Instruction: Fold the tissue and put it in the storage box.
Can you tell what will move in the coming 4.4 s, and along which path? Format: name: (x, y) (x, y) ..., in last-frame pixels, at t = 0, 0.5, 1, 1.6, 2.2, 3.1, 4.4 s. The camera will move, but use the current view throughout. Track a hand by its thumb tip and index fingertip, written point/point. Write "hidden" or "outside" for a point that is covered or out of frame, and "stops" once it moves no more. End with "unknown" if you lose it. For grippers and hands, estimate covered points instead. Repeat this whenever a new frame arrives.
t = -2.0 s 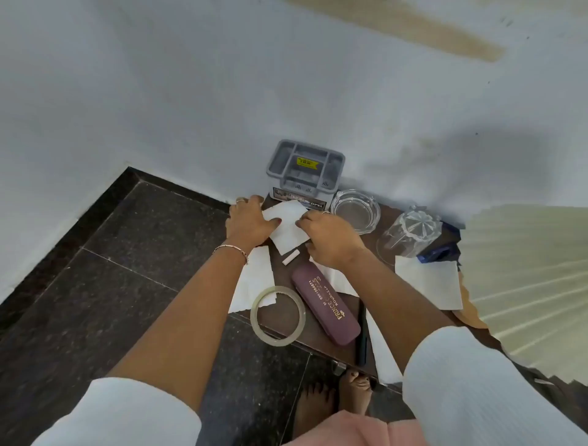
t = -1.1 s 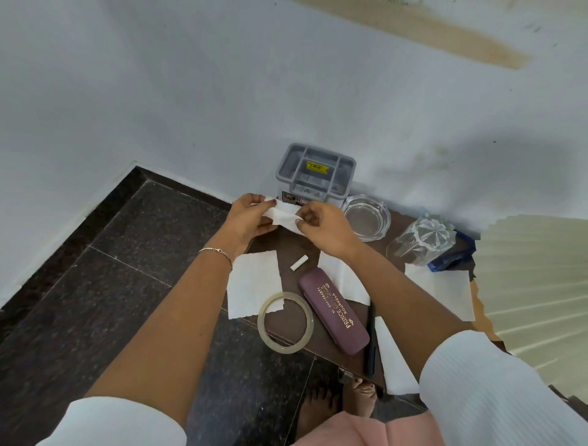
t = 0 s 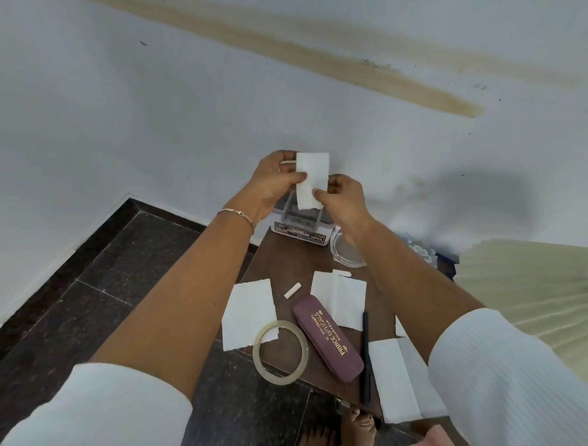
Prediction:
white tissue: (249, 314) (249, 314) (249, 314) (249, 314) (248, 314) (230, 281) (289, 248)
roll of clear tape: (280, 352) (280, 352) (280, 352) (280, 352) (280, 352) (278, 337) (280, 337)
left hand: (305, 177)/(299, 159) (303, 169)/(302, 165) (295, 180)/(294, 176) (281, 190)/(276, 178) (234, 299)/(210, 291) (216, 276)/(209, 274) (289, 237)/(288, 237)
right hand: (313, 193)/(319, 183) (322, 178)/(324, 171) (326, 184)/(324, 179) (319, 195)/(321, 175) (268, 311)/(264, 292) (286, 315)/(272, 298) (298, 240)/(301, 236)

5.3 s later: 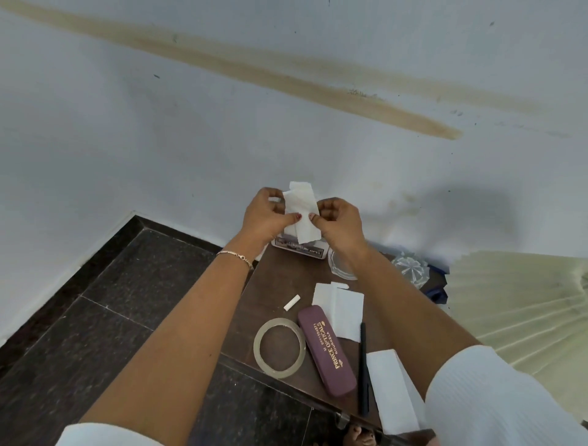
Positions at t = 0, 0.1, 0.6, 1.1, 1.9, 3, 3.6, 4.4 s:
white tissue: (302, 212) (305, 203) (310, 185) (308, 189) (311, 189) (310, 198) stops
left hand: (302, 218)/(284, 196) (303, 207)/(292, 188) (308, 188)/(300, 182) (307, 196)/(302, 188) (304, 201)/(301, 189) (298, 196)/(296, 196) (299, 204)/(301, 191) (313, 220)/(302, 227)
right hand: (310, 217)/(315, 209) (313, 207)/(317, 199) (321, 197)/(321, 191) (320, 200)/(320, 195) (313, 196)/(321, 188) (324, 201)/(318, 191) (326, 203)/(322, 196) (358, 261)/(351, 246)

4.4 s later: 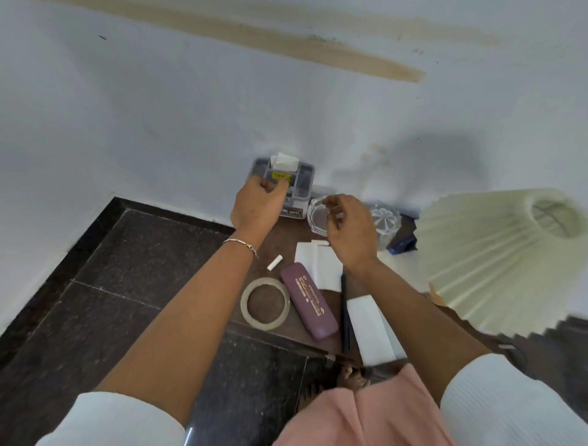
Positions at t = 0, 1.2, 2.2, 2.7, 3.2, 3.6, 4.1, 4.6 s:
white tissue: (319, 264) (320, 262) (308, 226) (290, 230) (274, 195) (274, 158) (281, 177) (280, 181)
left hand: (285, 179)/(275, 188) (313, 257)/(309, 249) (296, 210)/(307, 214) (285, 192)/(301, 208) (273, 179)/(276, 175) (264, 156)/(260, 154) (271, 173)/(269, 164) (283, 183)/(284, 174)
right hand: (333, 216)/(325, 203) (331, 268)/(335, 245) (336, 242)/(325, 230) (308, 233)/(291, 216) (286, 197)/(294, 177) (289, 165)/(289, 160) (294, 176)/(293, 168) (315, 192)/(309, 182)

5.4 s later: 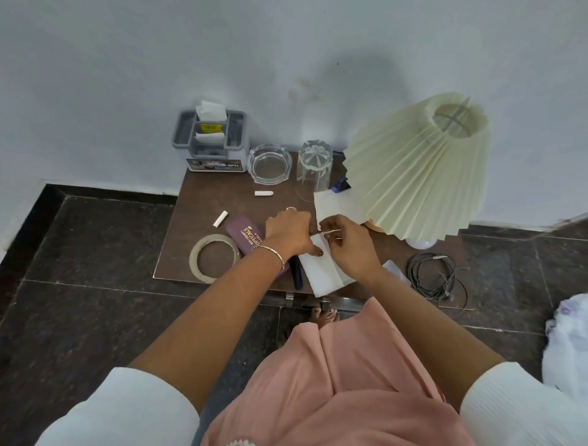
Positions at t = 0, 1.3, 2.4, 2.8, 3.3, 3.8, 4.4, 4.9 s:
white tissue: (326, 266) (239, 186) (190, 98) (191, 99) (203, 116) (202, 114) (203, 121) (201, 122)
left hand: (323, 252)/(309, 229) (222, 175)/(220, 168) (185, 101)/(187, 89) (184, 108)/(182, 100) (189, 116)/(187, 106) (188, 131)/(186, 119) (191, 149)/(179, 133) (194, 152)/(179, 134)
right hand: (332, 236)/(323, 226) (244, 187)/(258, 178) (203, 115)/(204, 103) (209, 112)/(207, 103) (221, 120)/(212, 104) (216, 117)/(218, 94) (222, 110)/(213, 106) (223, 116)/(214, 111)

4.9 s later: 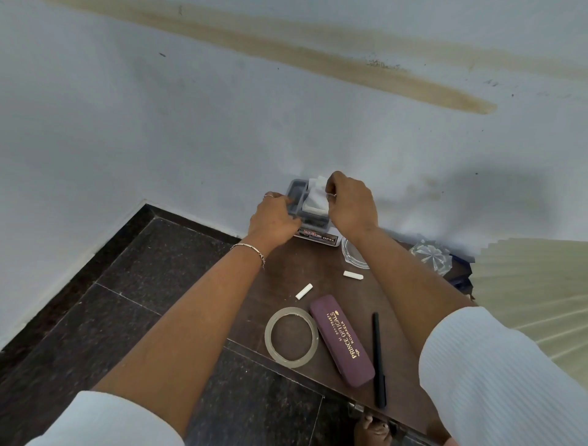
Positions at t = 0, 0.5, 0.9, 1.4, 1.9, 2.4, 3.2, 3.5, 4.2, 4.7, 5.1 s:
white tissue: (425, 330) (425, 330) (425, 330) (425, 330) (425, 330) (451, 324) (449, 327) (443, 322) (449, 335) (432, 334) (376, 327)
clear glass cup: (429, 259) (429, 259) (429, 259) (429, 259) (429, 259) (429, 259) (429, 259) (427, 264) (418, 272) stops
left hand: (300, 220)/(289, 200) (300, 221)/(289, 203) (304, 221)/(290, 196) (365, 276)/(350, 251) (421, 325)/(411, 300) (427, 316)/(415, 301) (416, 306)/(400, 281) (440, 285)/(415, 243) (441, 287)/(413, 248) (433, 280)/(394, 248) (347, 315)/(360, 315)
right hand: (339, 196)/(332, 189) (332, 199)/(320, 192) (350, 193)/(339, 174) (400, 305)/(394, 281) (448, 358)/(438, 333) (446, 344)/(436, 326) (428, 342)/(433, 320) (432, 340)/(426, 317) (434, 344)/(426, 330) (436, 348)/(432, 330) (383, 340)/(382, 322)

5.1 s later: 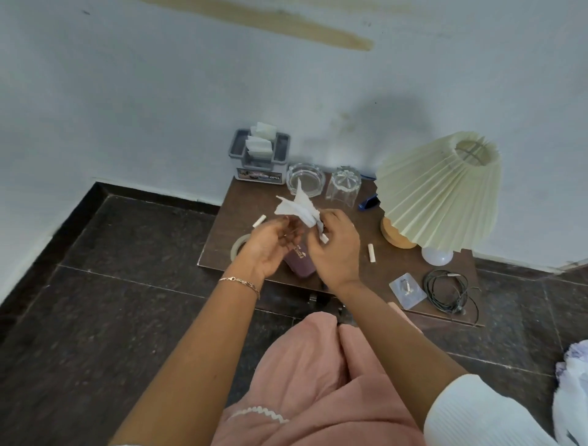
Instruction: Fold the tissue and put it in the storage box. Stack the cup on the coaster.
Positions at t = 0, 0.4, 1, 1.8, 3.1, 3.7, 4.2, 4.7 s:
white tissue: (300, 208) (239, 217) (240, 192) (249, 149) (266, 150) (260, 160) stops
clear adhesive wall hook: (407, 291) (407, 291) (407, 291) (407, 291) (407, 291) (407, 291) (407, 291) (391, 283)
left hand: (289, 222)/(298, 219) (229, 209)/(252, 209) (249, 183)/(242, 178) (248, 151)/(245, 145) (265, 154)/(262, 140) (361, 242)/(361, 239) (373, 268)/(366, 250) (340, 234)/(338, 228)
right hand: (313, 227)/(311, 217) (242, 244)/(240, 220) (249, 200)/(253, 197) (271, 155)/(263, 149) (281, 185)/(279, 175) (409, 281)/(405, 275) (412, 290)/(414, 279) (402, 284)/(400, 278)

